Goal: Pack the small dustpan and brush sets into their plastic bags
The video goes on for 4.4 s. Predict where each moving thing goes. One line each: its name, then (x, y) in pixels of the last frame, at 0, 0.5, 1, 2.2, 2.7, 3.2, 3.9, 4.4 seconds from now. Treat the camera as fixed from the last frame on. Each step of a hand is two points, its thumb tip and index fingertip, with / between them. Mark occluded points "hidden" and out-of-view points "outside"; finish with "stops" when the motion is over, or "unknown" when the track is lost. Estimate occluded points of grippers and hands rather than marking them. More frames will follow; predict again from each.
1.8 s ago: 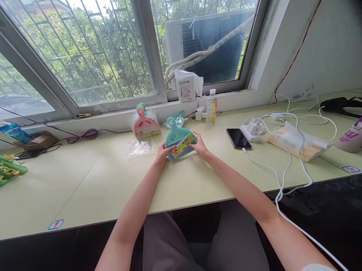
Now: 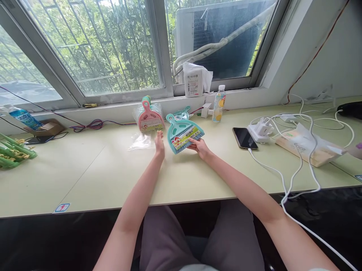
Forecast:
teal dustpan and brush set: (184, 134) (185, 138) (185, 138) (181, 146) (181, 144) (181, 139) (181, 136) (184, 134)
clear plastic bag: (142, 142) (128, 146) (135, 147) (142, 146) (145, 141) (155, 126) (160, 125) (167, 126)
left hand: (161, 132)/(163, 132) (142, 143)/(143, 137) (148, 144)/(149, 137) (154, 145)/(155, 145) (152, 137)/(154, 136) (158, 132)/(148, 126) (166, 135)/(170, 132) (174, 138)/(178, 136)

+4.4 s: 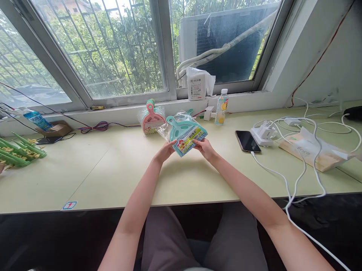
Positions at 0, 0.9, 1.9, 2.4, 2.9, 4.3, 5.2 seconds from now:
clear plastic bag: (170, 128) (177, 124) (177, 126) (177, 127) (180, 128) (181, 131) (177, 134)
left hand: (177, 141)/(181, 138) (185, 143)/(180, 131) (184, 143)/(178, 131) (181, 138)/(182, 134) (182, 139)/(184, 135) (184, 143)/(182, 134) (176, 144)/(178, 141)
right hand: (192, 140)/(192, 137) (201, 133)/(199, 134) (193, 138)/(194, 136) (192, 140)/(194, 135) (194, 139)/(196, 135) (193, 140)/(193, 137) (195, 141)/(191, 138)

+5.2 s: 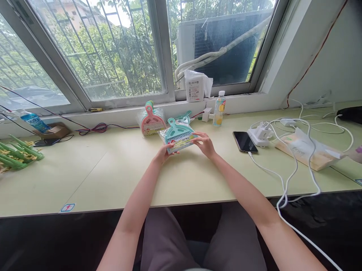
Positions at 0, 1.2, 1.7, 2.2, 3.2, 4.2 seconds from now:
teal dustpan and brush set: (179, 136) (182, 137) (188, 134) (181, 136) (149, 124) (151, 124)
clear plastic bag: (176, 135) (180, 136) (186, 133) (180, 135) (148, 122) (151, 122)
left hand: (175, 145)/(176, 141) (180, 152)/(179, 145) (179, 147)/(180, 141) (171, 144)/(171, 147) (160, 144)/(161, 139) (163, 144)/(165, 142)
right hand: (193, 141)/(189, 139) (192, 141)/(194, 136) (194, 141)/(197, 137) (193, 144)/(193, 141) (163, 130)/(163, 126) unknown

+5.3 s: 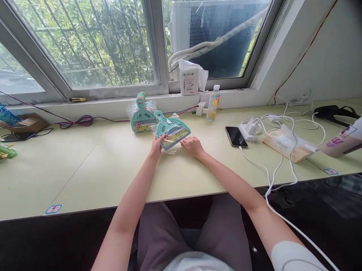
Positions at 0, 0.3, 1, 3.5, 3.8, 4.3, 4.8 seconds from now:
teal dustpan: (173, 132) (177, 131) (179, 134) (173, 145) (171, 148) (173, 149) (191, 153)
small teal brush: (172, 130) (177, 130) (178, 133) (204, 132) (203, 147) (204, 147) (191, 152)
colorful label card: (176, 136) (182, 136) (187, 136) (195, 139) stops
clear plastic bag: (172, 135) (177, 130) (176, 131) (120, 148) stops
left hand: (166, 134)/(164, 132) (173, 139)/(173, 134) (154, 129)/(159, 132) (164, 134)/(167, 138) (160, 139)/(162, 143) (160, 142)/(159, 146) (178, 147)/(178, 140)
right hand: (181, 142)/(183, 147) (186, 136)/(189, 135) (190, 134)/(191, 129) (204, 122)/(201, 130) (202, 135)/(203, 140) (200, 139)/(203, 139) (185, 147)/(187, 146)

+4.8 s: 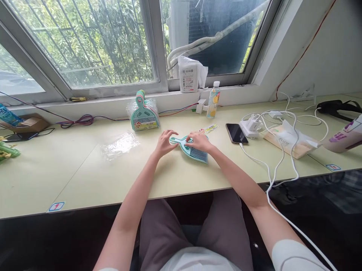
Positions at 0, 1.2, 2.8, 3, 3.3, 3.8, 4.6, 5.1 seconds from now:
teal dustpan: (191, 150) (193, 150) (173, 135) (178, 134) (177, 131) (178, 131) (178, 132) (181, 131)
small teal brush: (192, 149) (194, 150) (173, 134) (178, 134) (174, 128) (175, 129) (176, 129) (179, 129)
colorful label card: (209, 130) (209, 130) (196, 130) (196, 129) (182, 134) (181, 135) (184, 135) (187, 133)
left hand: (178, 144)/(179, 138) (173, 143)/(178, 142) (172, 138)/(166, 134) (178, 138)/(172, 134) (176, 135)/(170, 133) (177, 140)/(170, 133) (178, 141)/(171, 130) (161, 132)/(154, 126)
right hand: (185, 145)/(187, 144) (186, 145)/(188, 144) (201, 124)/(198, 127) (196, 124)/(194, 123) (177, 138)/(176, 131) (182, 134)/(185, 125) (185, 134)/(185, 133) (188, 133)/(188, 133)

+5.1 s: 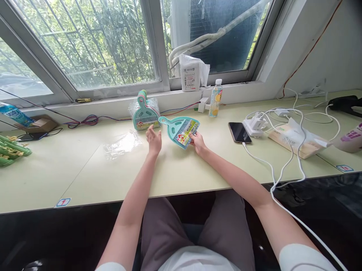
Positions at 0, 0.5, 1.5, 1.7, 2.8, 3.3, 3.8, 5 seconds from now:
teal dustpan: (182, 130) (183, 131) (187, 131) (189, 131) (182, 135) (185, 128) (175, 139) (187, 124)
small teal brush: (179, 129) (180, 128) (184, 128) (186, 129) (179, 134) (182, 127) (173, 137) (184, 122)
colorful label card: (187, 132) (189, 133) (192, 132) (195, 132) (187, 134) (190, 130) (180, 139) (192, 127)
clear plastic bag: (122, 146) (133, 143) (156, 142) (156, 143) (152, 129) (148, 128) (152, 131) (153, 115)
left hand: (161, 132)/(155, 126) (151, 134)/(153, 127) (174, 141)/(174, 138) (170, 139)/(169, 143) (157, 140)/(160, 127) (155, 138)/(158, 125) (159, 138)/(161, 125) (153, 126)/(143, 124)
right hand: (189, 133)/(189, 132) (190, 133)/(190, 131) (194, 133)/(193, 131) (196, 132)/(195, 131) (189, 133)/(188, 132) (191, 129)/(192, 128) (182, 137)/(181, 134) (193, 127)/(194, 126)

